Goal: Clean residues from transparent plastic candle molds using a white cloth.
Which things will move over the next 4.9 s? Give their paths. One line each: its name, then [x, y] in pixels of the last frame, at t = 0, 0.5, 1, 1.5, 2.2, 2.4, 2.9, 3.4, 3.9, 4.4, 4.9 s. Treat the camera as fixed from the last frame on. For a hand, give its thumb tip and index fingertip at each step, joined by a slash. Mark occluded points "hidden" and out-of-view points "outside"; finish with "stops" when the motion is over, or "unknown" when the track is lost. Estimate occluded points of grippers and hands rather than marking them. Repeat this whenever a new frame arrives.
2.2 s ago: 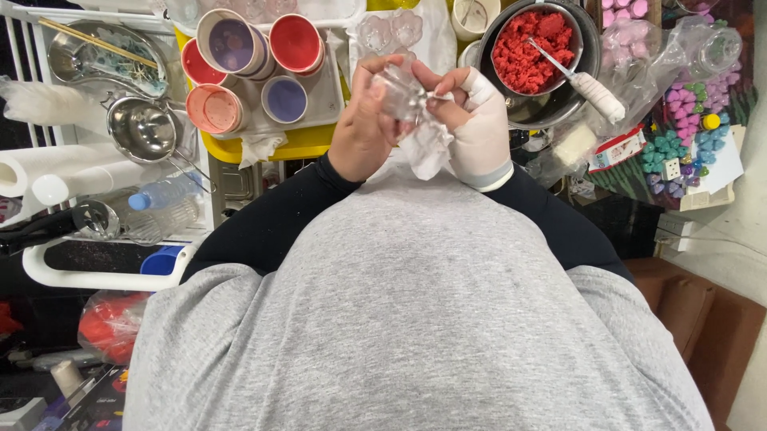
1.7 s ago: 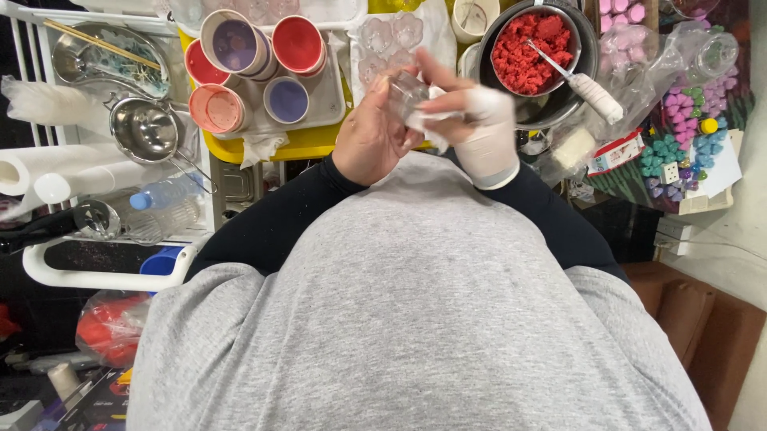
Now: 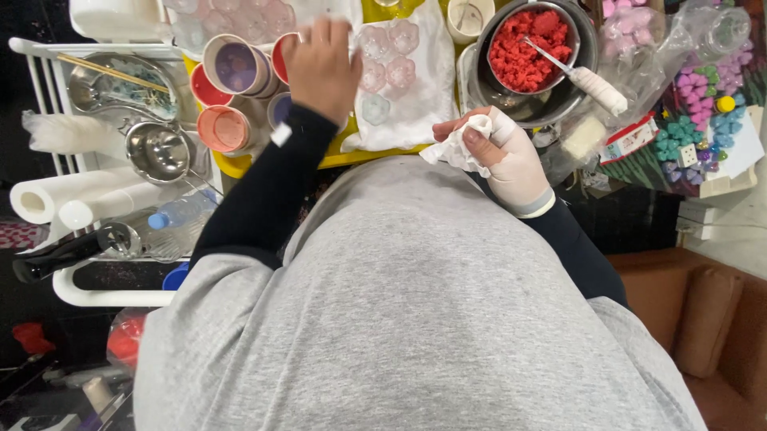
pale lilac flower-shaped plastic mold: hidden hidden hidden [376, 116] [384, 123] [398, 127] [431, 161] [397, 137] [399, 145] stops
small white wiping cloth: [459, 145] [468, 155] [443, 153] [404, 123] [415, 125] [422, 129] [444, 137] [434, 131] [419, 135] [425, 133] [437, 139]
right hand: [469, 129]/[457, 128] [481, 136]/[467, 138] [463, 132]/[441, 121] [397, 132]/[390, 82] [416, 145]/[405, 107] [415, 147]/[415, 111] [436, 190]/[391, 123] [447, 142]/[434, 144] [423, 154]/[414, 125] [426, 146]/[416, 133] [449, 141]/[437, 119]

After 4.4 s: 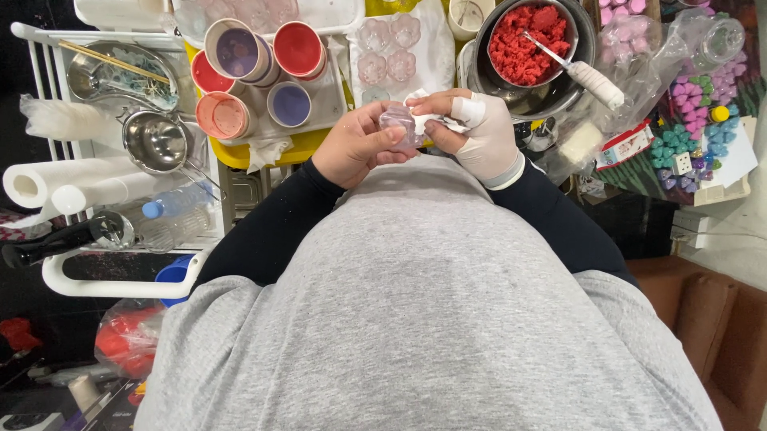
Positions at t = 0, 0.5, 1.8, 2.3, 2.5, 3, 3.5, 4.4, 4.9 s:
pale lilac flower-shaped plastic mold: [399, 128] [400, 131] [413, 124] [412, 119] [419, 122] [399, 109] hidden hidden hidden
small white wiping cloth: [427, 114] [439, 121] [446, 124] [443, 125] [469, 113] [487, 134] [423, 115] [357, 146] [351, 128]
left hand: [397, 127]/[410, 113] [385, 129]/[414, 118] [412, 132]/[418, 102] [413, 132]/[414, 99] [420, 139]/[417, 96] [399, 124]/[406, 72] [404, 108]/[400, 75] [380, 120]/[385, 86] [381, 135]/[377, 87]
right hand: [427, 127]/[417, 114] [451, 122]/[439, 100] [438, 138]/[444, 122] [444, 144]/[440, 133] [473, 111]/[475, 95] [496, 123]/[487, 109] [424, 129]/[426, 114] [363, 128]/[330, 112] [364, 98]/[326, 65]

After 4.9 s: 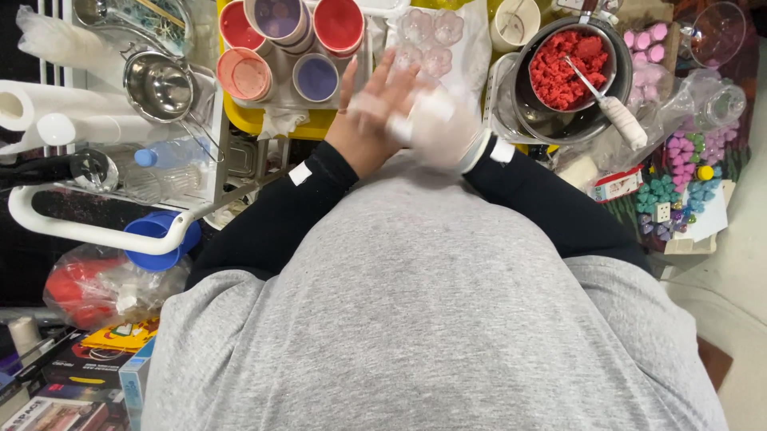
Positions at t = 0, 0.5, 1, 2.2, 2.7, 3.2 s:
small white wiping cloth: [395, 123] [366, 126] [342, 127] hidden hidden hidden
metal utensil with white wrapped handle: [611, 107] [611, 107] [611, 107] [611, 107] [605, 84] [572, 68]
left hand: [418, 135]/[426, 87] [372, 135]/[373, 108] [329, 134]/[324, 128] [427, 102]/[422, 98] outside outside
right hand: [412, 96]/[386, 56] [376, 124]/[365, 124] [413, 123]/[398, 113] [644, 132]/[687, 106] [655, 89]/[667, 76] [606, 88]/[630, 64]

